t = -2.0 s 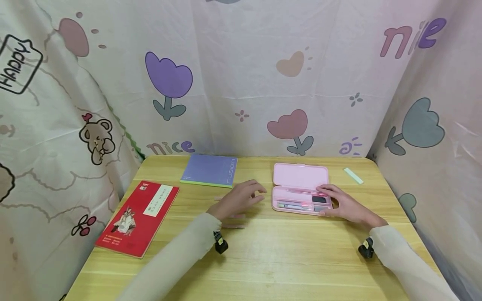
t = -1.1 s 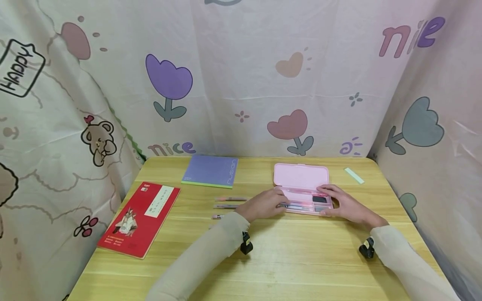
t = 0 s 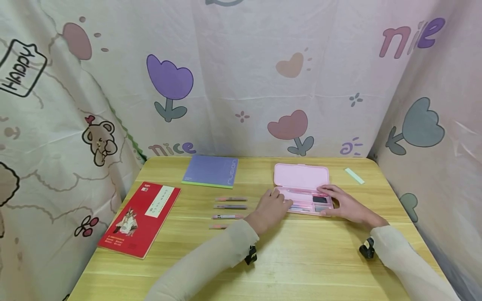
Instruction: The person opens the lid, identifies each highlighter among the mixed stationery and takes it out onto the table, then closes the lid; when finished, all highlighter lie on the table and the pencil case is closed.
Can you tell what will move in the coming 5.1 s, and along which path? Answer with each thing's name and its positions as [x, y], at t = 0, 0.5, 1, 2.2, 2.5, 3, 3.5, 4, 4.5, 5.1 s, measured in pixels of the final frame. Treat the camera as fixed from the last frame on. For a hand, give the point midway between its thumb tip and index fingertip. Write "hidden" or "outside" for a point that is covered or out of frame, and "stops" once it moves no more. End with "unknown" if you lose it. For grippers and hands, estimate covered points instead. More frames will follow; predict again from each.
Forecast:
purple and pink highlighter: [297, 207] [295, 206] [286, 200] [272, 219] stops
left hand: [281, 209] [280, 207] [272, 201] [257, 221] [257, 221] [256, 221] [269, 212] [281, 205] stops

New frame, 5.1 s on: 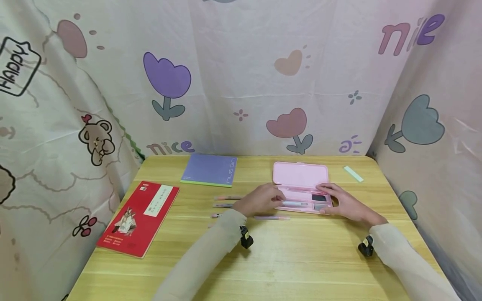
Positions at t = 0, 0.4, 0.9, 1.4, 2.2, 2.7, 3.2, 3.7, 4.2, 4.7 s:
pale blue highlighter: [291, 203] [289, 206] [286, 205] [276, 229] [273, 231] [273, 230] stops
left hand: [280, 205] [276, 207] [270, 208] [260, 229] [258, 235] [255, 232] [254, 230] [254, 230] [255, 226] [264, 198]

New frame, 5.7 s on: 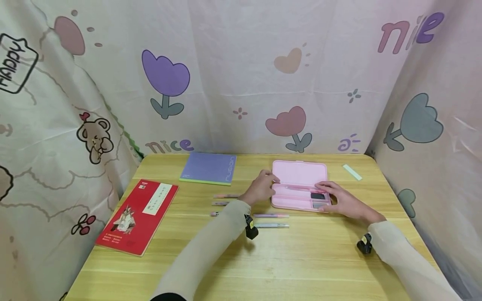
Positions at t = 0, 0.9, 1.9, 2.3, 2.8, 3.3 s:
left hand: [273, 187] [269, 180] [272, 186] [274, 197] stops
right hand: [314, 198] [325, 177] [326, 187] [320, 199] stops

